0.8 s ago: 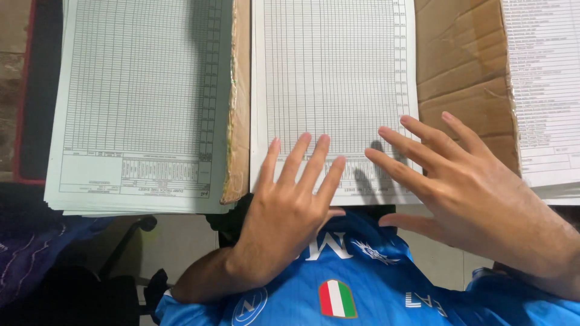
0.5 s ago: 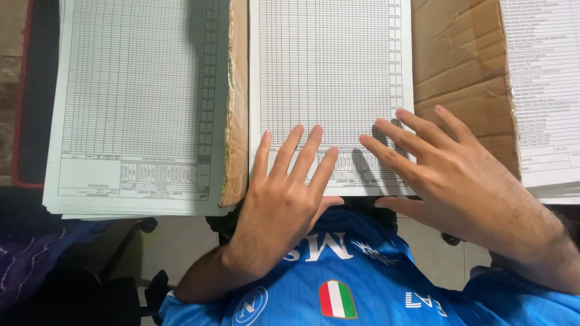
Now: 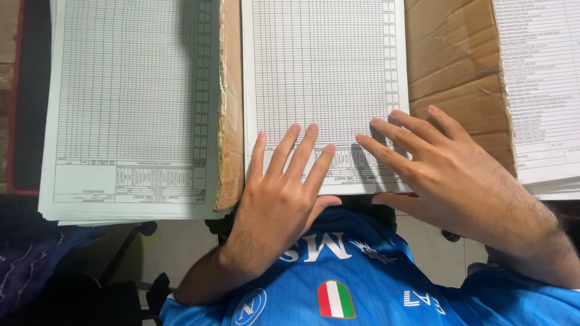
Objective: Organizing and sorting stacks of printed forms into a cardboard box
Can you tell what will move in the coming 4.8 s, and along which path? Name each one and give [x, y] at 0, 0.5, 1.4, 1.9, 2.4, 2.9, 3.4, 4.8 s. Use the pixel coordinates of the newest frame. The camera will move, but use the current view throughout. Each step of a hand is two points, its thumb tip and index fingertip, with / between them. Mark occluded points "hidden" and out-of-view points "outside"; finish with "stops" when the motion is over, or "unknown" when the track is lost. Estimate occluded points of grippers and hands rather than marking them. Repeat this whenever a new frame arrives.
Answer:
white checklist form: [546, 80] [546, 80] [546, 80] [546, 80] [546, 80] outside outside [330, 101]
left hand: [339, 201]/[332, 145] [339, 201]/[332, 145] [341, 200]/[331, 147] [339, 203]/[333, 150] [374, 205]/[332, 140] [366, 197]/[332, 140] [358, 186]/[331, 132] [321, 221]/[330, 183]
right hand: [376, 202]/[361, 137] [380, 207]/[363, 136] [375, 156]/[338, 91] [350, 66]/[336, 16] unknown

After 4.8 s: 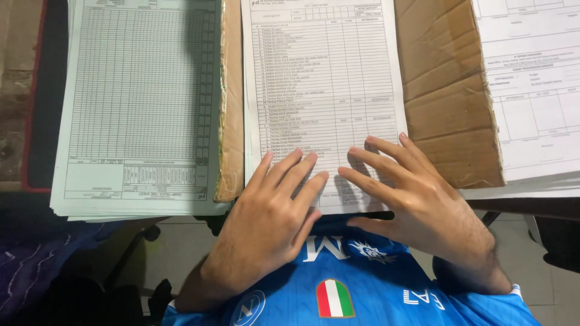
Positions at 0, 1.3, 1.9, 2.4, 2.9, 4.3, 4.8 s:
white checklist form: [324, 92] [320, 74] [320, 73] [320, 70] [324, 73] stops
left hand: [318, 212]/[326, 174] [332, 177]/[320, 136] [327, 174]/[324, 122] [327, 178]/[318, 117] [333, 177]/[326, 119] unknown
right hand: [351, 222]/[341, 170] [340, 212]/[337, 150] [330, 138]/[322, 100] [316, 156]/[321, 91] [337, 166]/[329, 119] [334, 180]/[328, 128] [333, 179]/[328, 126]

